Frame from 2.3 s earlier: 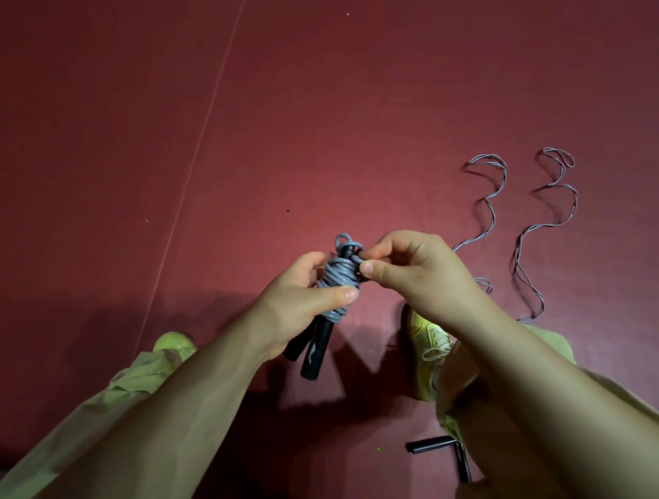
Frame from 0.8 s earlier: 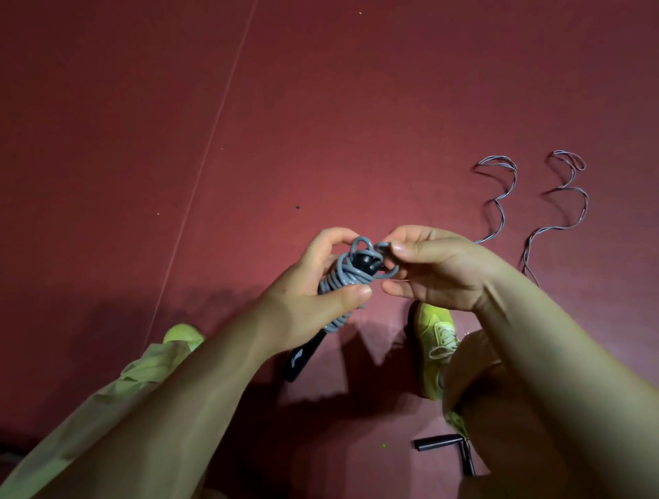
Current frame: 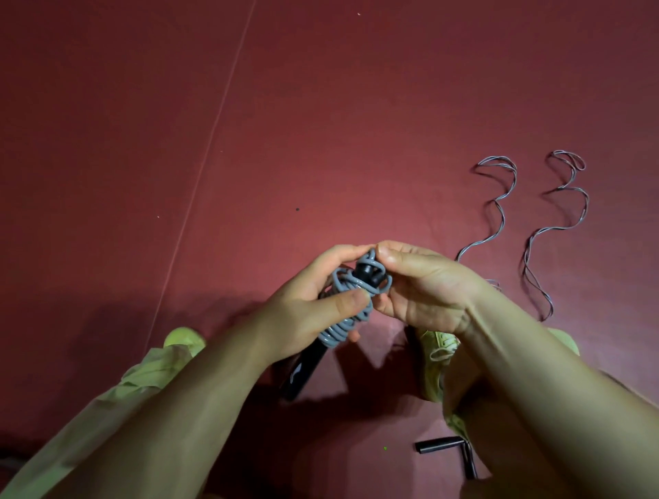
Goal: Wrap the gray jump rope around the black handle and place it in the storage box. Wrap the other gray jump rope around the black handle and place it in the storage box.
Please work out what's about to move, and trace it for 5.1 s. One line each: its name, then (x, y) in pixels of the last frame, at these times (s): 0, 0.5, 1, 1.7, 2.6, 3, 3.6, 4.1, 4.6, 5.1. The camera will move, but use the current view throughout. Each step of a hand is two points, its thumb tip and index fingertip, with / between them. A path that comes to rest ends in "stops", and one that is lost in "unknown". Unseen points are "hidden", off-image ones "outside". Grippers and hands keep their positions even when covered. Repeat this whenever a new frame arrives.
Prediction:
gray jump rope with black handles: (339, 317) (335, 310) (336, 315) (356, 334) outside outside outside stops
gray jump rope with black handles: (457, 443) (457, 443) (457, 443) (457, 443) (457, 443) (457, 443) (457, 443) (457, 443) (514, 408) (658, 387)
left hand: (373, 300)/(375, 258) (364, 278)/(372, 243) (369, 294)/(377, 260) (392, 311)/(395, 295) outside outside outside (600, 424)/(567, 402) (554, 393)/(525, 381) (612, 334)/(605, 332)
right hand: (383, 256)/(360, 258) (381, 260)/(373, 256) (392, 235)/(378, 236) (378, 253)/(384, 266) outside outside outside (561, 436)/(556, 437) (477, 399)/(480, 404) (580, 359)/(579, 369)

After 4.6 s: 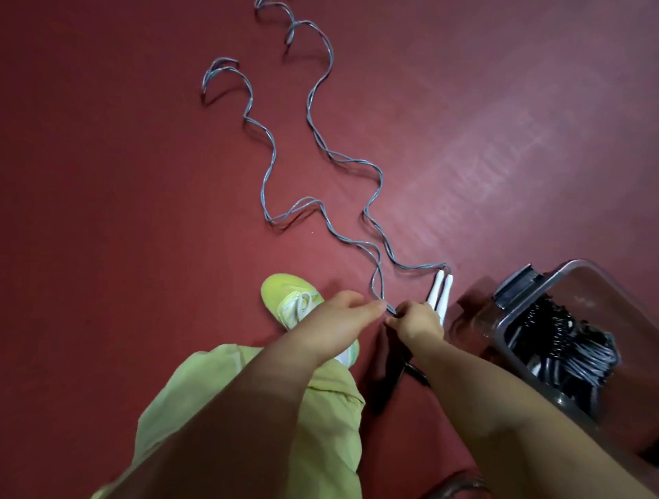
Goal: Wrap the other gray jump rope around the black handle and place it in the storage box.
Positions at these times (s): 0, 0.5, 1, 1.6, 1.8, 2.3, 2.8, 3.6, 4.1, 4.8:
gray jump rope with black handles: (394, 319) (376, 262) (97, 311) (49, 470) (58, 483) outside outside outside outside outside
left hand: (383, 301)/(368, 299) (332, 220)/(337, 214) unknown
right hand: (386, 317)/(396, 315) (368, 247)/(373, 261) unknown

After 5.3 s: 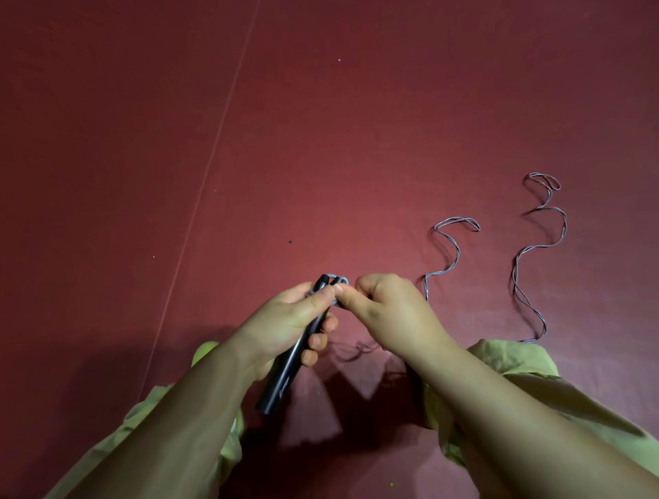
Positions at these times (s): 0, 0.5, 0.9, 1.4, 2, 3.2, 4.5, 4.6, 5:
gray jump rope with black handles: (307, 329) (313, 333) (353, 368) (305, 331) (316, 318) (343, 302) (364, 271) (366, 275) (356, 272)
left hand: (340, 290)/(351, 293) (339, 326)/(337, 327) (393, 370)/(383, 364) (335, 314)/(346, 285) (338, 327)/(349, 293) (333, 289)/(361, 335) (328, 260)/(376, 326) (340, 264)/(377, 324) (340, 271)/(355, 315)
right hand: (332, 282)/(372, 311) (364, 312)/(359, 313) (343, 313)/(361, 310) (340, 286)/(327, 304) (338, 274)/(358, 300) (354, 262)/(354, 297) (376, 237)/(374, 280) (383, 241)/(380, 288) (372, 245)/(374, 294)

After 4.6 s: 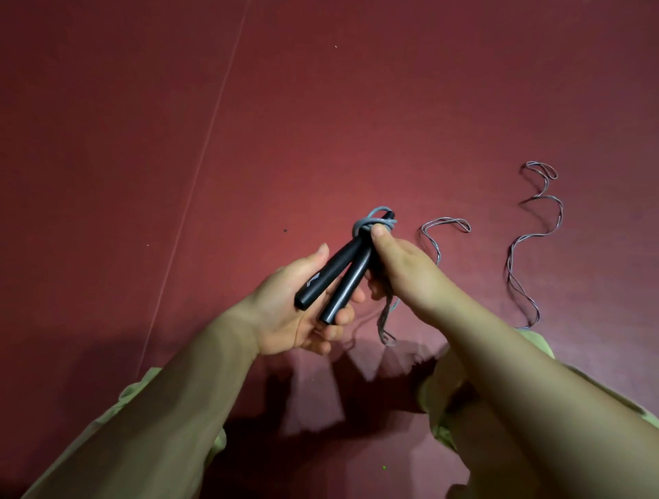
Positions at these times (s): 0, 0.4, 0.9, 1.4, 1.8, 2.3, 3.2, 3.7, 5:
gray jump rope with black handles: (355, 255) (346, 253) (349, 254) (329, 238) (329, 241) (332, 249) (333, 247) (339, 247) (342, 253)
left hand: (329, 244)/(365, 303) (329, 251)/(345, 296) (349, 277)/(330, 283) (308, 231)/(372, 296) (313, 233)/(338, 288) (339, 268)/(311, 282) (310, 244)/(339, 293) (330, 256)/(315, 272) (323, 245)/(350, 298)
right hand: (372, 222)/(370, 269) (363, 227)/(364, 275) (348, 225)/(349, 266) (334, 206)/(327, 231) (334, 210)/(348, 249) (332, 218)/(341, 262) (345, 217)/(353, 258) (339, 214)/(333, 264) (349, 208)/(352, 260)

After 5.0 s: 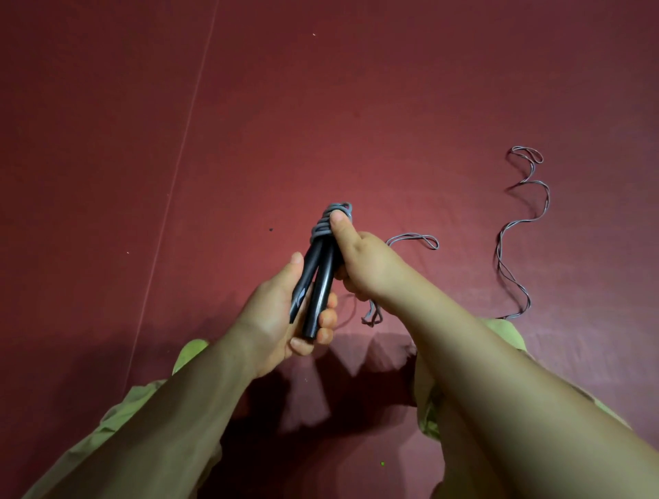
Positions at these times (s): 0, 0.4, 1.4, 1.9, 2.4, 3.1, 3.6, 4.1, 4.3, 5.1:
gray jump rope with black handles: (323, 257) (322, 254) (317, 253) (324, 259) (327, 262) (315, 261) (323, 255) (326, 254) (324, 248) (350, 228)
left hand: (302, 249)/(333, 304) (309, 264)/(303, 290) (298, 250)/(336, 303) (318, 268)/(299, 302) (293, 249)/(375, 328) (293, 244)/(336, 308) (306, 262)/(316, 284) (295, 239)/(375, 304) (298, 229)/(347, 292) (345, 234)/(329, 267)
right hand: (328, 208)/(334, 264) (316, 218)/(326, 275) (323, 215)/(340, 268) (316, 225)/(330, 281) (315, 236)/(309, 257) (315, 218)/(332, 271) (306, 230)/(326, 277) (319, 237)/(299, 264) (323, 210)/(322, 264) (343, 204)/(363, 256)

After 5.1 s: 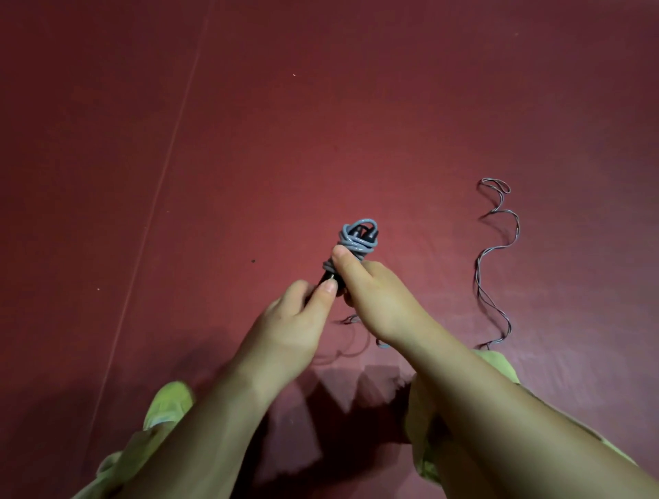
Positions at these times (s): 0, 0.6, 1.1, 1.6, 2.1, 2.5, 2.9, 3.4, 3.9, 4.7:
gray jump rope with black handles: (338, 268) (325, 278) (320, 278) (314, 293) (328, 296) (323, 283) (308, 293) (326, 294) (327, 294) (307, 286)
left hand: (333, 274)/(317, 306) (276, 273)/(392, 318) (307, 278)/(345, 331) (294, 284)/(307, 343) (314, 307)/(355, 367) (269, 267)/(333, 337) (286, 283)/(317, 342) (318, 315)/(303, 333) (284, 286)/(373, 342) (285, 282)/(308, 331)
right hand: (330, 244)/(351, 296) (329, 246)/(321, 299) (321, 245)/(312, 305) (310, 271)/(321, 322) (319, 292)/(319, 300) (321, 263)/(305, 315) (312, 278)/(322, 332) (306, 277)/(323, 320) (320, 273)/(308, 328) (319, 270)/(322, 326)

